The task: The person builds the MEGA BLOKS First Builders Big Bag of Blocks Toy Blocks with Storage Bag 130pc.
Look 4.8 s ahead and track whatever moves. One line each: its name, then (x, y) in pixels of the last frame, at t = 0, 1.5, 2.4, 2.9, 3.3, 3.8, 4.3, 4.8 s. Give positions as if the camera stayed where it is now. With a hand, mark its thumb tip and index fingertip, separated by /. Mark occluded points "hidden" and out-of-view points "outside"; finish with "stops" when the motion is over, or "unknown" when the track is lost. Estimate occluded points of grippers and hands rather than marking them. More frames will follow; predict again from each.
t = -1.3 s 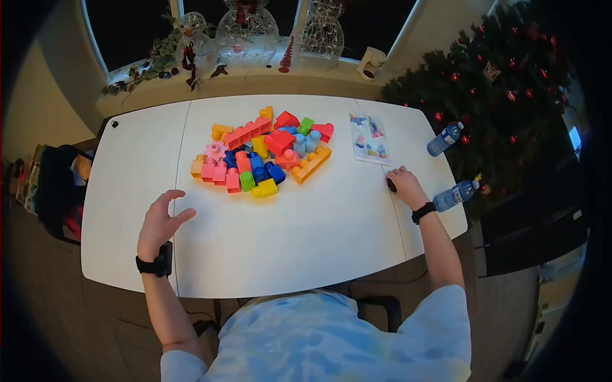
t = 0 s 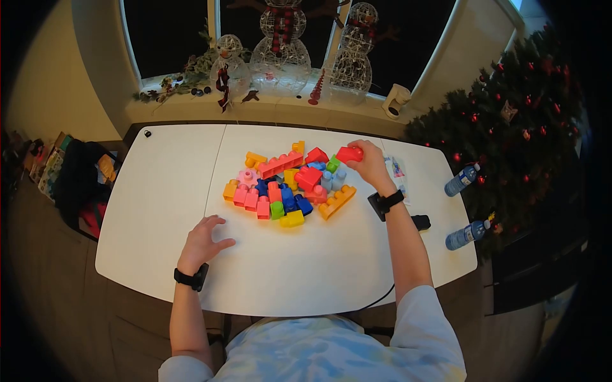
red sloped block: (349, 154) (269, 244) stops
red two-stud block: (307, 178) (307, 230) (289, 245) stops
red sloped block: (317, 156) (317, 156) (317, 156) (317, 156) (326, 149) (327, 232) (320, 231) (314, 244)
left hand: (230, 240)/(221, 220) (267, 252)/(267, 236) (278, 251)/(273, 237) stops
right hand: (346, 165)/(348, 148) (304, 243)/(307, 219) (288, 251)/(290, 230) (323, 150)/(311, 140) (326, 156)/(322, 139) (325, 237)/(329, 222) (332, 239)/(314, 229) (321, 252)/(321, 237)

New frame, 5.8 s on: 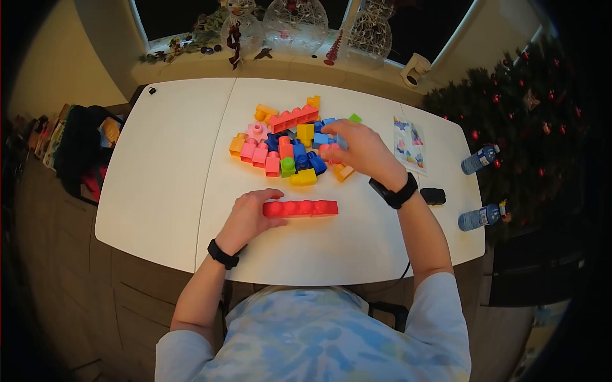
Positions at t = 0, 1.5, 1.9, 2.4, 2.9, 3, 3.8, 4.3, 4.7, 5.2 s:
red sloped block: (274, 209) (265, 214) (265, 214) (263, 211) (265, 211) (266, 212) (265, 219) (267, 218) (270, 221) (270, 223)
long pink four-stud block: (294, 118) (292, 179) (295, 199) (291, 209) (292, 208) (293, 211) (303, 219) stops
long orange four-stud block: (342, 172) (342, 172) (342, 172) (342, 172) (342, 172) (342, 172) (338, 183) (330, 197) (321, 200) (302, 207)
left hand: (282, 220)/(279, 196) (266, 179)/(273, 164) (279, 211)/(279, 183) (280, 216)/(280, 196) (282, 215)/(282, 197) (283, 218)/(282, 199) (274, 228)/(275, 211) (278, 228)/(277, 211) (279, 229)/(279, 211) (282, 231)/(281, 200)
right hand: (324, 155)/(325, 132) (296, 171)/(297, 158) (306, 208)/(300, 189) (304, 214)/(301, 200) (302, 214)/(301, 198) (304, 213)/(304, 199) (352, 192)/(349, 183) (343, 209)/(338, 199) (345, 196)/(341, 190) (327, 209)/(321, 198)

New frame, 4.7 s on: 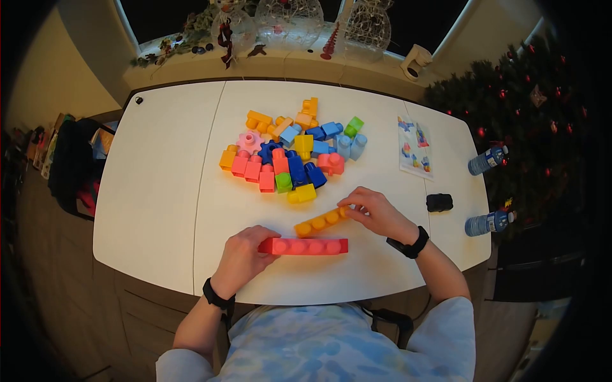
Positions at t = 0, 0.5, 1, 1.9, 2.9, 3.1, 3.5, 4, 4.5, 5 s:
long orange four-stud block: (321, 222) (300, 231) stops
small pink block: (240, 164) (240, 164) (240, 164) (253, 174) (282, 222) (278, 228) stops
small pink block: (253, 169) (253, 169) (253, 169) (253, 169) (253, 169) (253, 169) (253, 169) (253, 169) (266, 186) (274, 196)
left hand: (277, 252)/(275, 234) (280, 253)/(277, 221) (280, 255)/(275, 219) (277, 252)/(274, 223) (278, 253)/(266, 208) (277, 252)/(265, 207) (280, 252)/(269, 222) stops
right hand: (347, 213)/(343, 206) (328, 230)/(322, 217) (335, 156)/(334, 137) (260, 184)/(247, 158) (284, 225)/(278, 216) (279, 233)/(272, 223) (280, 234)/(274, 228) (279, 200)/(270, 181) (281, 189)/(268, 167) (281, 197)/(275, 180)

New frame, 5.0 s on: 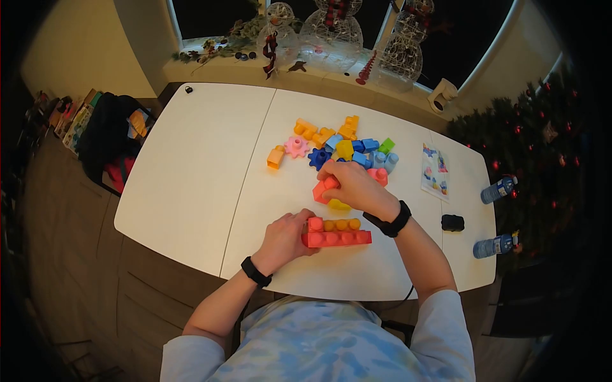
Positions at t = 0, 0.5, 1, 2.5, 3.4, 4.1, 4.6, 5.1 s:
small pink block: (328, 185) (331, 224) stops
small pink block: (319, 194) (319, 194) (319, 194) (352, 218) (346, 224) stops
small coral pink block: (340, 168) (340, 168) (340, 168) (340, 168) (340, 168) (328, 169) (365, 211) (360, 225)
right hand: (326, 192)/(323, 177) (334, 227)/(330, 217) (333, 223)/(331, 216) (350, 223)/(344, 208) (346, 226)/(345, 217) (327, 171)/(331, 158) (364, 218)/(365, 204) (358, 226)/(350, 215)

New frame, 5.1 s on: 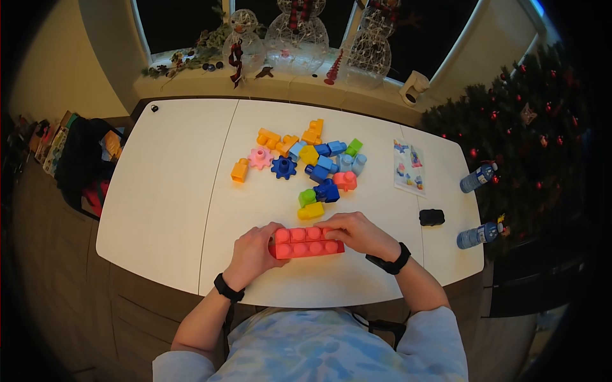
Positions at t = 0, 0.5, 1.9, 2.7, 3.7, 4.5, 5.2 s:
long pink four-stud block: (307, 249) (306, 249) (307, 247) (284, 249) hidden (310, 248) (312, 248)
orange two-stud block: (313, 131) (313, 131) (311, 123) (298, 241) stops
orange two-stud block: (268, 138) (268, 138) (268, 138) (268, 138) (268, 138) (264, 138) (302, 181)
right hand: (327, 234)/(317, 223) (327, 233)/(320, 220) (306, 133)/(313, 113) (298, 255)/(293, 224) (298, 256)/(294, 225) (266, 136)/(259, 127) (308, 190)/(289, 162)

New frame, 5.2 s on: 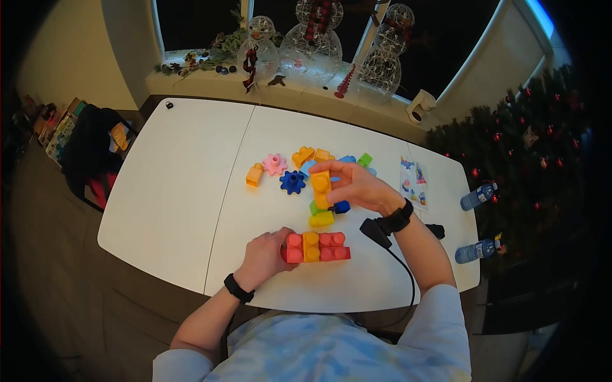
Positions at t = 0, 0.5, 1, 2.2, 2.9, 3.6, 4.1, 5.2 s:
long pink four-stud block: (321, 254) (294, 255) stops
orange two-stud block: (321, 189) (327, 246) (335, 237) (328, 249) stops
small orange block: (324, 156) (324, 156) (324, 156) (324, 156) (324, 156) (326, 143) (296, 237) (295, 237)
right hand: (327, 198)/(310, 170) (326, 265)/(315, 228) (329, 250)/(323, 222) (321, 260)/(320, 229) (339, 179)/(340, 160) (323, 148)/(324, 134) (298, 241)/(287, 229) (277, 167)/(265, 153)

